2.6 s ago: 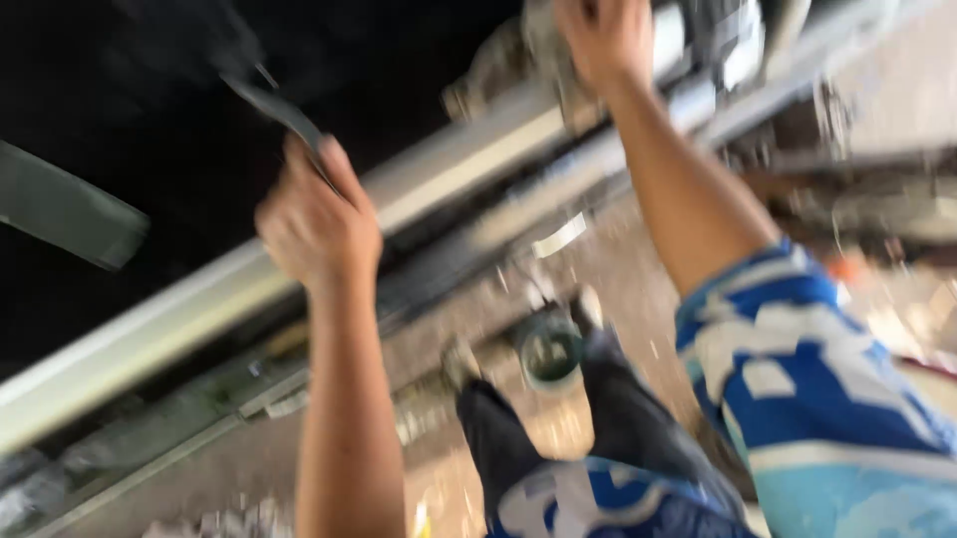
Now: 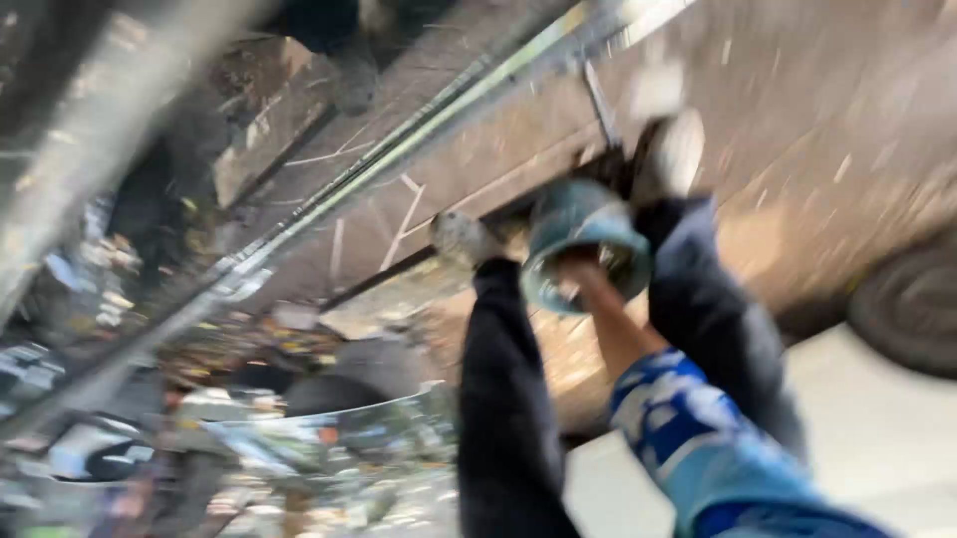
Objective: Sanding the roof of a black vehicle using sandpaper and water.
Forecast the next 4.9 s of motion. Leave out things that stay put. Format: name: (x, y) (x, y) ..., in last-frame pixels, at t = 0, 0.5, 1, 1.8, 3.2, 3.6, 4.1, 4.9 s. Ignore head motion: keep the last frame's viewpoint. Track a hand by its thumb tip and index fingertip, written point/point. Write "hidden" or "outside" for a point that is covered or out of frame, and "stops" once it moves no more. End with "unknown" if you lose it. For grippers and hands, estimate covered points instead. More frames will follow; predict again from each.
crumpled gray rag: hidden (581, 291) (628, 353) outside outside outside outside outside
right hand: (547, 291)/(560, 286) (579, 289)/(577, 271) (687, 355)/(634, 296) unknown

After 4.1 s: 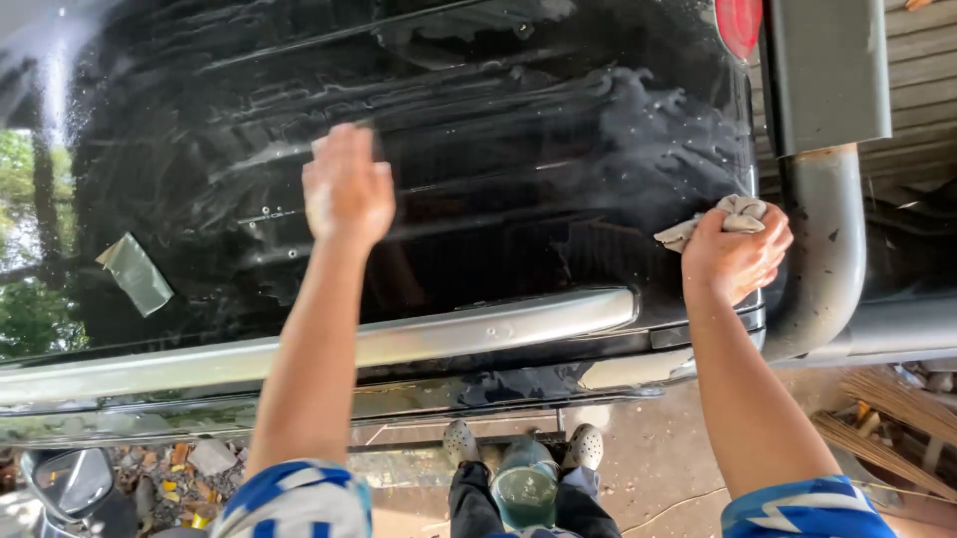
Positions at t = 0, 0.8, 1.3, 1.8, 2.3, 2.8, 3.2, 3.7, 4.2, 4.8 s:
dark folded sandpaper piece: (407, 117) (460, 108) (358, 98) (491, 23) (619, 28) (446, 19) (457, 72) (376, 103) (355, 111) (377, 145)
crumpled gray rag: (725, 220) (732, 227) (730, 226) (736, 228) (736, 236) (731, 233) (731, 238) (625, 191) (465, 142) (744, 200)
left hand: (395, 167)/(376, 130) (525, 133)/(499, 102) (400, 128)/(376, 87) (520, 78)/(502, 31) (629, 61)/(611, 16) (504, 43)/(457, 9) (495, 116)/(475, 61) (412, 125)/(376, 86) (400, 137)/(361, 89) (388, 170)/(372, 134)
right hand: (727, 213)/(766, 209) (734, 219)/(771, 213) (733, 222)/(769, 217) (733, 223)/(768, 215) (734, 228)/(770, 224) (731, 228)/(767, 222) (728, 227)/(767, 220) (591, 186)/(616, 176) (452, 157)/(468, 136) (728, 207)/(766, 194)

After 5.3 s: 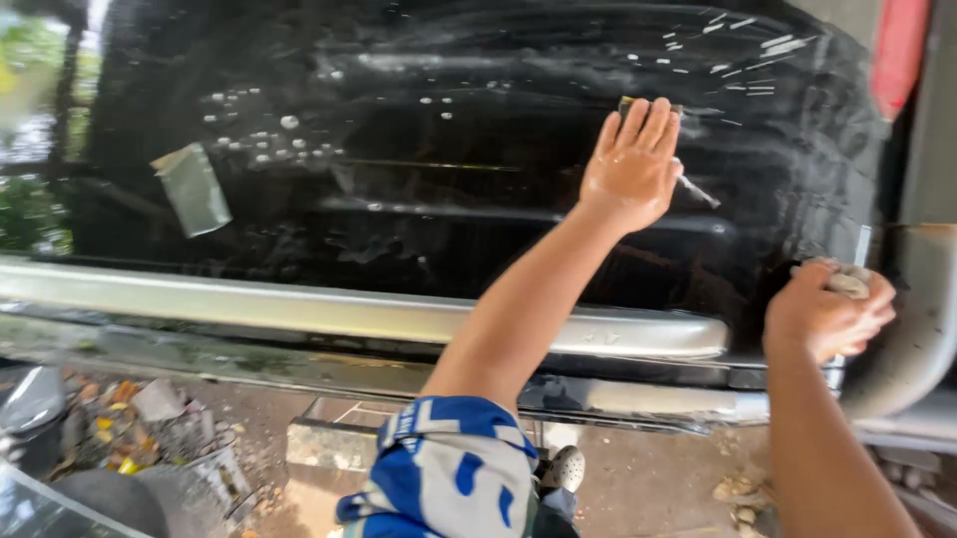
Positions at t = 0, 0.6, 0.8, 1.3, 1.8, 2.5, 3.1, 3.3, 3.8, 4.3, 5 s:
dark folded sandpaper piece: (648, 120) (675, 89) (562, 73) (651, 87) (528, 109) (627, 144) (615, 135) (840, 161) (640, 173) (406, 179) (379, 127)
left hand: (658, 165)/(651, 114) (693, 127)/(679, 77) (581, 120)/(576, 72) (663, 119)/(649, 71) (586, 135)/(552, 115) (642, 208)/(654, 145) (647, 199)/(655, 137) (827, 228)/(847, 169) (654, 230)/(667, 176) (455, 206)/(435, 162) (455, 141)/(417, 105)

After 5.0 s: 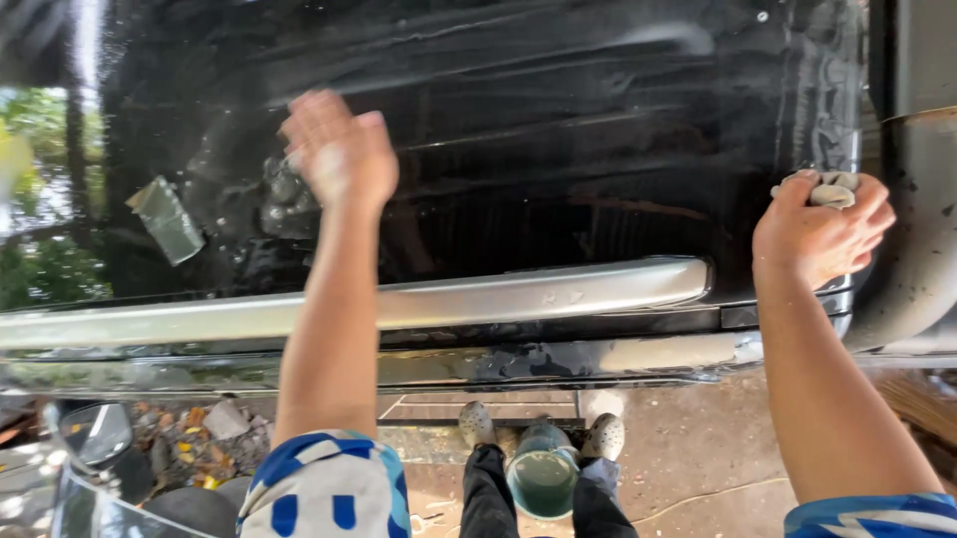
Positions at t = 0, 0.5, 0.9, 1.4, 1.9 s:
dark folded sandpaper piece: (311, 120) (295, 132) (746, 108) (665, 134) (528, 156)
left hand: (391, 119)/(346, 90) (375, 151)/(331, 106) (739, 181)/(750, 117) (663, 214)/(685, 150) (529, 221)/(561, 173)

